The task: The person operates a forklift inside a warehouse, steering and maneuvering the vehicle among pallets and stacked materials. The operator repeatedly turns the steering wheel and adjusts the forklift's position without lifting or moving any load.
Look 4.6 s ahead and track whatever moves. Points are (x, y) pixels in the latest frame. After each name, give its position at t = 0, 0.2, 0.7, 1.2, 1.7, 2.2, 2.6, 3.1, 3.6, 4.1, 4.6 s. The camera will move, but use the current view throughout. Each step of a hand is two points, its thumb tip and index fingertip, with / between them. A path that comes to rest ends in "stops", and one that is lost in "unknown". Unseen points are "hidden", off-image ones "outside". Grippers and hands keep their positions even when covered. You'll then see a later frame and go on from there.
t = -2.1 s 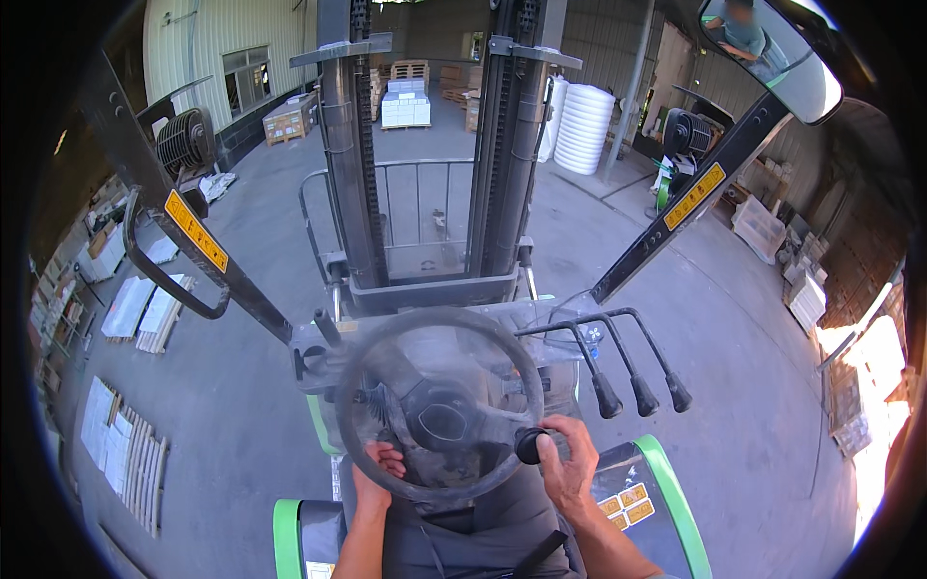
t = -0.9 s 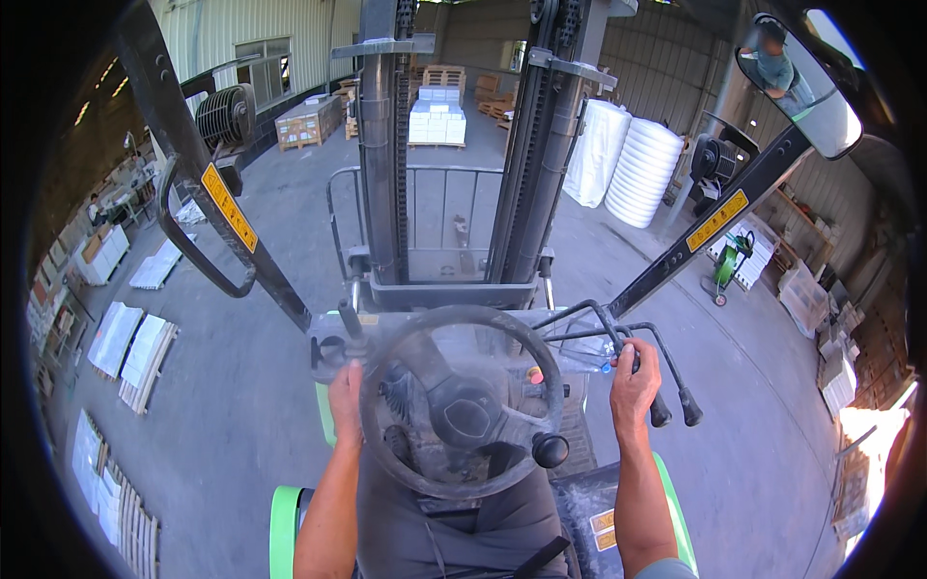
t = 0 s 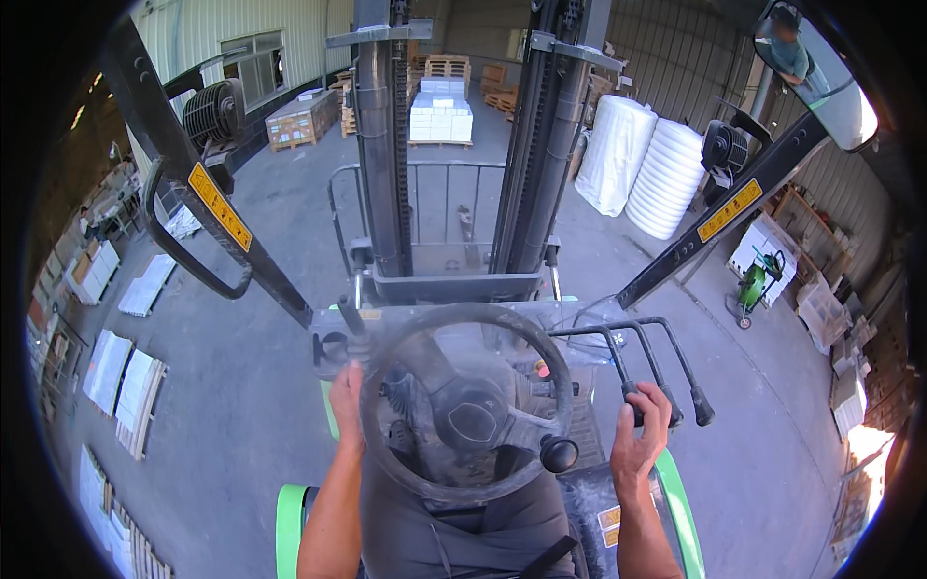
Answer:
right hand: (622, 408)/(627, 398) (539, 436)/(542, 431) (474, 488)/(483, 492) (464, 494)/(474, 499) (468, 496)/(474, 495) (587, 430)/(592, 424) (475, 493)/(482, 483) (360, 464)/(371, 462) (351, 455)/(362, 454) (367, 475)/(377, 473) (488, 483)/(494, 481)

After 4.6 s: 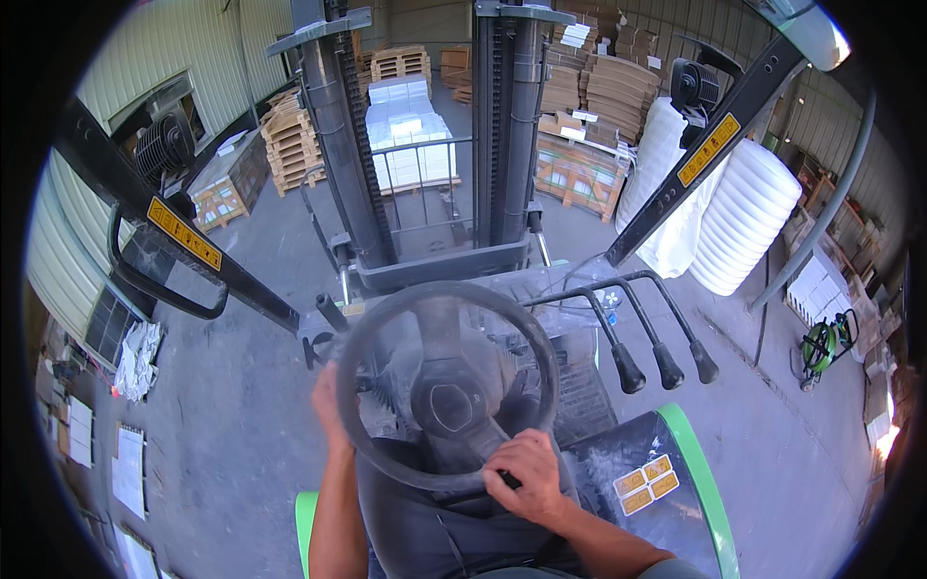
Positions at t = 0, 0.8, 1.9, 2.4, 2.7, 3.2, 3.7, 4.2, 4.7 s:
black steering wheel with knob: (448, 394) (461, 365) (468, 315) (456, 277) stops
medium-length black hydraulic lever: (655, 340) (655, 340) (655, 340) (578, 206) (577, 205) (567, 193) (571, 194) (577, 201) (597, 198)
left hand: (328, 364)/(346, 376) (343, 337)/(356, 350) (356, 266)/(365, 283) (357, 243)/(366, 257) (358, 231)/(366, 245) (358, 221)/(366, 234) (355, 224)/(364, 237) (358, 245)/(367, 259) (358, 236)/(369, 249)
right hand: (486, 469)/(492, 466) (527, 312)/(532, 313) (503, 214)/(506, 219) (548, 196)/(551, 193) (558, 195)/(565, 189) (543, 179)/(558, 179) (544, 177)/(561, 176) (549, 182)/(565, 180) (560, 178)/(576, 177)

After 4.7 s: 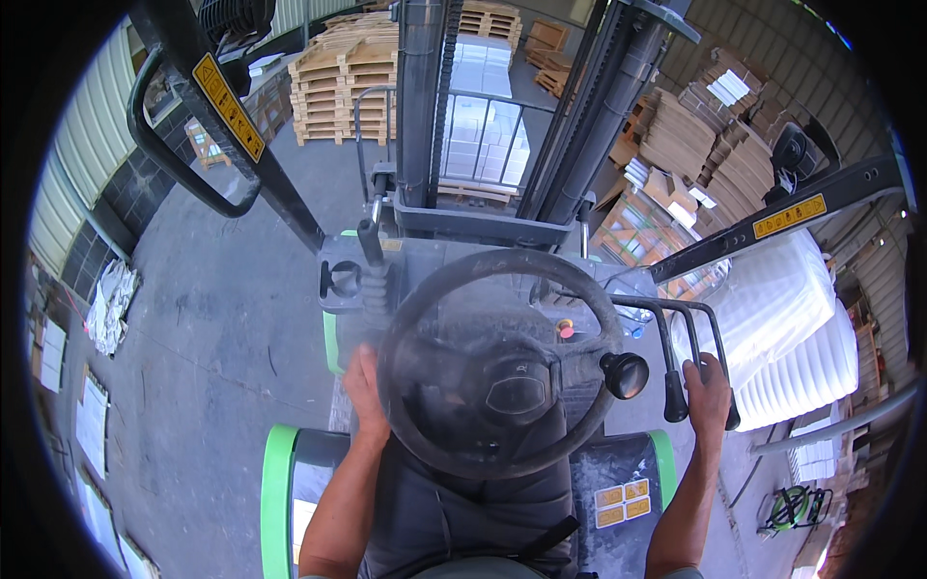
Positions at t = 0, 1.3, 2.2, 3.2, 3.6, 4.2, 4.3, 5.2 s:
medium-length black hydraulic lever: (701, 368) (680, 412) (663, 420) (654, 414) (653, 414) (655, 412) (658, 407) hidden
left hand: (362, 346)/(375, 366) (352, 369)/(366, 385) (346, 363)/(360, 381) (355, 358)/(365, 374) (354, 355)/(363, 372) (351, 365)/(363, 379) (352, 375)/(365, 386) (455, 389)/(457, 394)
right hand: (688, 363)/(702, 356) (671, 419)/(667, 421) (656, 435)/(656, 431) (645, 436)/(648, 429) (642, 434)/(646, 429) (650, 427)/(653, 423) (661, 421)/(669, 414) (675, 383)/(687, 366)

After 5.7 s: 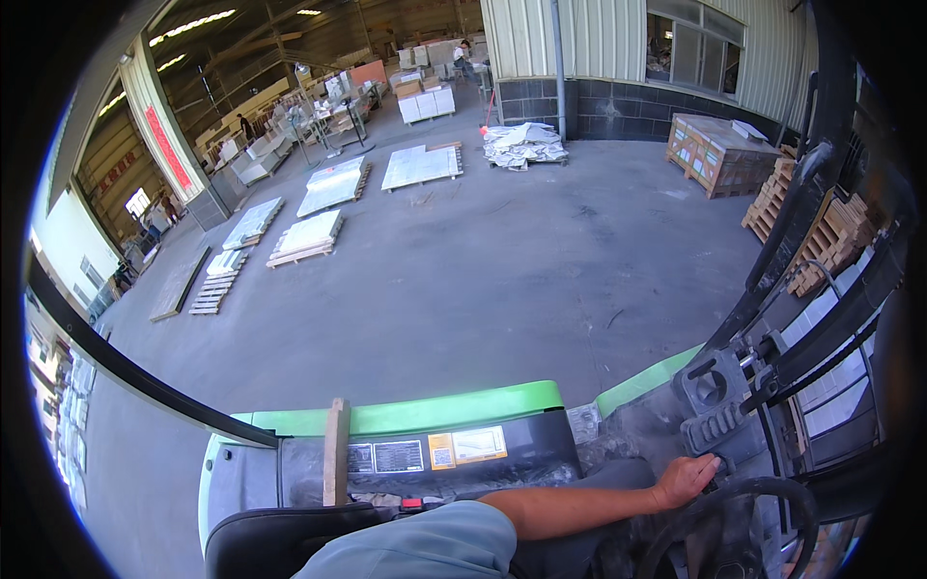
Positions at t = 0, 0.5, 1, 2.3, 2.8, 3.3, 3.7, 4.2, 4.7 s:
black steering wheel with knob: (729, 554) (729, 554) (729, 554) (523, 554) (522, 555) (506, 559) outside outside (516, 555)
left hand: (715, 463)/(708, 468) (680, 485)/(674, 487) (631, 500)/(631, 497) (533, 430)/(531, 445) (537, 420)/(529, 437) (528, 426)/(526, 439) (552, 439)/(549, 450) (570, 424)/(584, 422) (532, 417)/(526, 433)
right hand: outside outside outside outside (440, 558)/(439, 568) (485, 446)/(489, 454) outside outside outside

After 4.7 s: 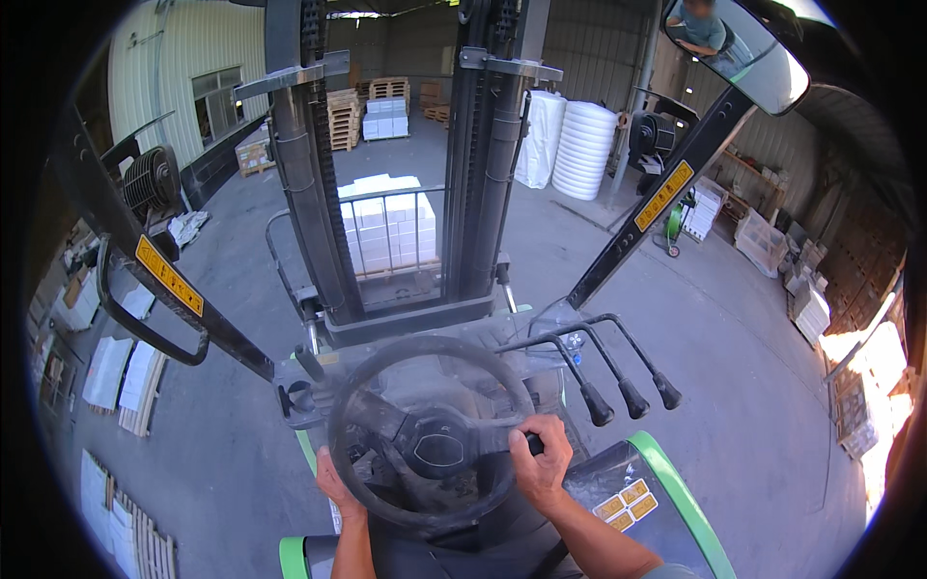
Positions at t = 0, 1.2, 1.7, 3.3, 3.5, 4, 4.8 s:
black steering wheel with knob: (435, 441) (503, 448) (488, 500) (494, 436) (491, 435) (442, 444) (447, 443)
left hand: (323, 452)/(339, 461) (386, 460)/(392, 463) (374, 451)/(383, 458) (520, 517)/(514, 520) (520, 517)/(516, 519) (484, 527)/(480, 528) (483, 523)/(478, 518)
right hand: (511, 433)/(519, 429) (555, 356)/(558, 352) (399, 483)/(402, 478) (570, 434)/(577, 423) (557, 379)/(566, 371) (344, 394)/(350, 392) (353, 521)/(357, 519)

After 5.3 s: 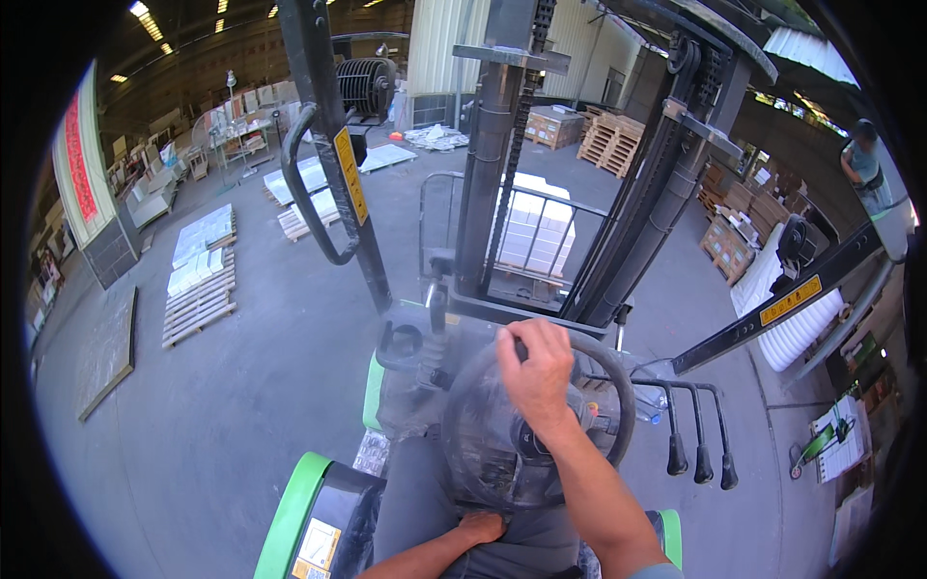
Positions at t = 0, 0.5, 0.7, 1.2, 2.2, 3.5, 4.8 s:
black steering wheel with knob: (537, 426) (607, 421) (612, 405) (601, 370) (598, 331) (632, 267) (513, 284)
left hand: (505, 525)/(498, 527) (551, 523)/(546, 523) (562, 512)/(555, 513) (558, 487)/(554, 488) (559, 473)/(556, 463) (593, 400)/(586, 399) (500, 412)/(495, 414)
right hand: (510, 335)/(515, 338) (690, 384)/(690, 386) (667, 435)/(669, 436) (531, 400)/(537, 398) (573, 388)/(579, 387) (637, 316)/(642, 313) (508, 332)/(510, 335)

